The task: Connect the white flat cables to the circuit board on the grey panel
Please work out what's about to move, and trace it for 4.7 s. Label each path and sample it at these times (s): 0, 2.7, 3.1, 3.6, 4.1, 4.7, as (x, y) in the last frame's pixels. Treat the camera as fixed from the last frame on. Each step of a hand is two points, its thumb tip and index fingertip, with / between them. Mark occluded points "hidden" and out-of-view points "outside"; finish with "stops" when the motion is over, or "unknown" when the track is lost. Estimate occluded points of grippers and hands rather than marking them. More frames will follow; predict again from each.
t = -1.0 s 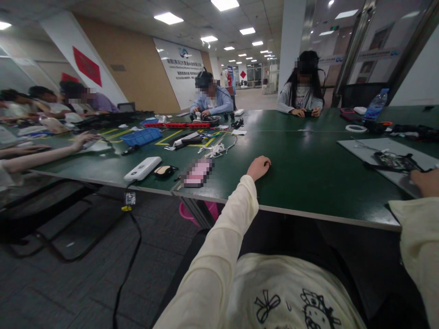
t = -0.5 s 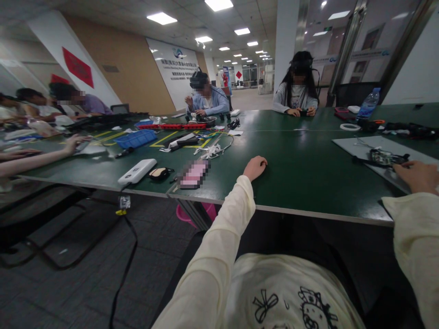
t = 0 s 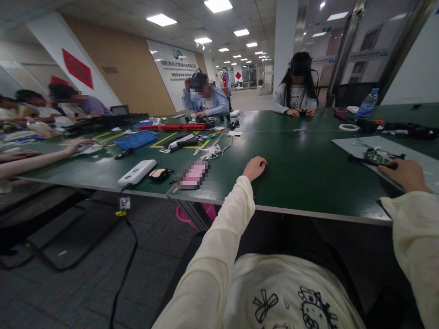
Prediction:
long white flat cable: hidden hidden (292, 165) (303, 163) (277, 157) (266, 161)
left hand: (263, 164)/(267, 165) (262, 163)/(266, 164) (263, 156)/(265, 152) (281, 171)/(282, 164) (277, 169)/(279, 165) (276, 170)/(277, 163)

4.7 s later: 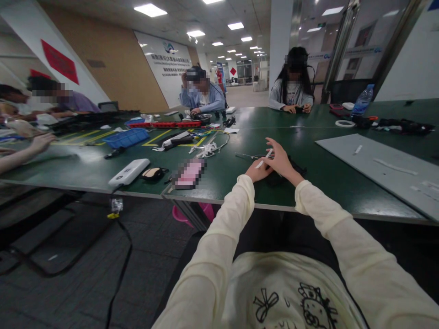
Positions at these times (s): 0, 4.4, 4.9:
circuit board in black bracket: (281, 176) (279, 174) (285, 167)
long white flat cable: (264, 159) (258, 166) (259, 164)
long white flat cable: (395, 167) (251, 171) (251, 170)
short white flat cable: (358, 149) (257, 153) (254, 163)
right hand: (263, 159)/(265, 139) (267, 155)/(260, 155) (262, 166)/(259, 155)

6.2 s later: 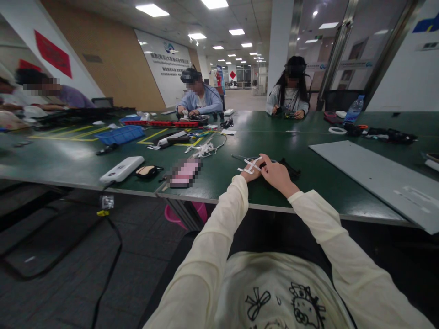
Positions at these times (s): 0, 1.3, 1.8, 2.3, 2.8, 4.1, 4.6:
circuit board in black bracket: hidden (279, 171) (280, 171) (281, 172) (280, 174) (277, 158) (281, 144)
large grey panel: (375, 174) (379, 175) (351, 171) (336, 169) (335, 169) (329, 168) (303, 174)
long white flat cable: (253, 164) (256, 162) (257, 162) (261, 163) (259, 163) (255, 154) (258, 137)
long white flat cable: hidden (246, 170) (247, 171) (249, 171) (248, 170) (244, 166) (247, 149)
short white flat cable: (250, 163) (256, 168) (258, 168) (259, 170) (260, 169) (256, 163) (259, 145)
right hand: (264, 168)/(263, 153) (330, 164)/(336, 163) (308, 167)/(311, 160) (300, 168)/(299, 161) (300, 168)/(299, 161) (295, 171)/(293, 163) (278, 192)/(269, 179)

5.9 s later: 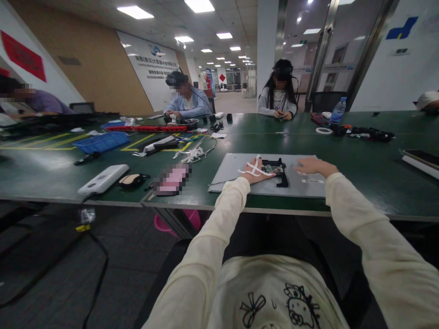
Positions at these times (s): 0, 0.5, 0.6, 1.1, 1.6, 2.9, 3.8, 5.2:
long white flat cable: (255, 165) (255, 166) (256, 166) (255, 166) (253, 165) (254, 166) (255, 167) (263, 158)
right hand: (291, 165)/(292, 159) (279, 160)/(275, 158) (278, 161)/(275, 159) (279, 160)/(276, 158) (281, 159)/(277, 157) (276, 174)/(274, 157) (274, 159)/(270, 158) (276, 149)/(274, 153)

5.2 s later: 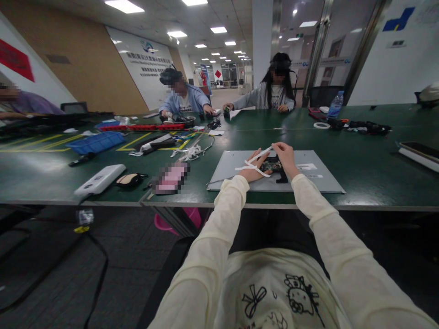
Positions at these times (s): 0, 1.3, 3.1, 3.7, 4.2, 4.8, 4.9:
long white flat cable: (261, 154) (275, 154) stops
long white flat cable: (244, 168) (244, 168) (228, 170) (227, 166) (258, 159) stops
short white flat cable: (257, 169) (257, 168) (242, 173) (243, 168) (271, 157) stops
left hand: (270, 173)/(268, 153) (269, 167)/(265, 155) (251, 179)/(246, 166) (245, 169)/(246, 162) (274, 155)/(274, 152) (271, 159)/(270, 161) (271, 160)/(270, 161)
right hand: (274, 144)/(272, 148) (287, 152)/(285, 153) (287, 158)/(284, 163) (287, 158)/(285, 163) (286, 159)/(285, 162) stops

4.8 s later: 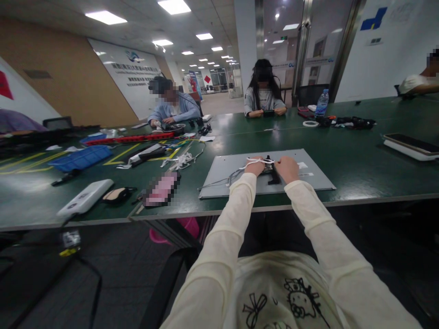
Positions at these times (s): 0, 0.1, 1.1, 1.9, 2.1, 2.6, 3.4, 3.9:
short white flat cable: (261, 161) (261, 162) (260, 162) (260, 162) (260, 162) (261, 162) (259, 163) (275, 168)
right hand: (277, 163)/(279, 165) (277, 164)/(280, 166) (275, 165)/(278, 167) (276, 166)/(279, 166) (276, 165)/(280, 167) (276, 165)/(279, 168) (268, 159)/(268, 158) (284, 165)/(282, 166)

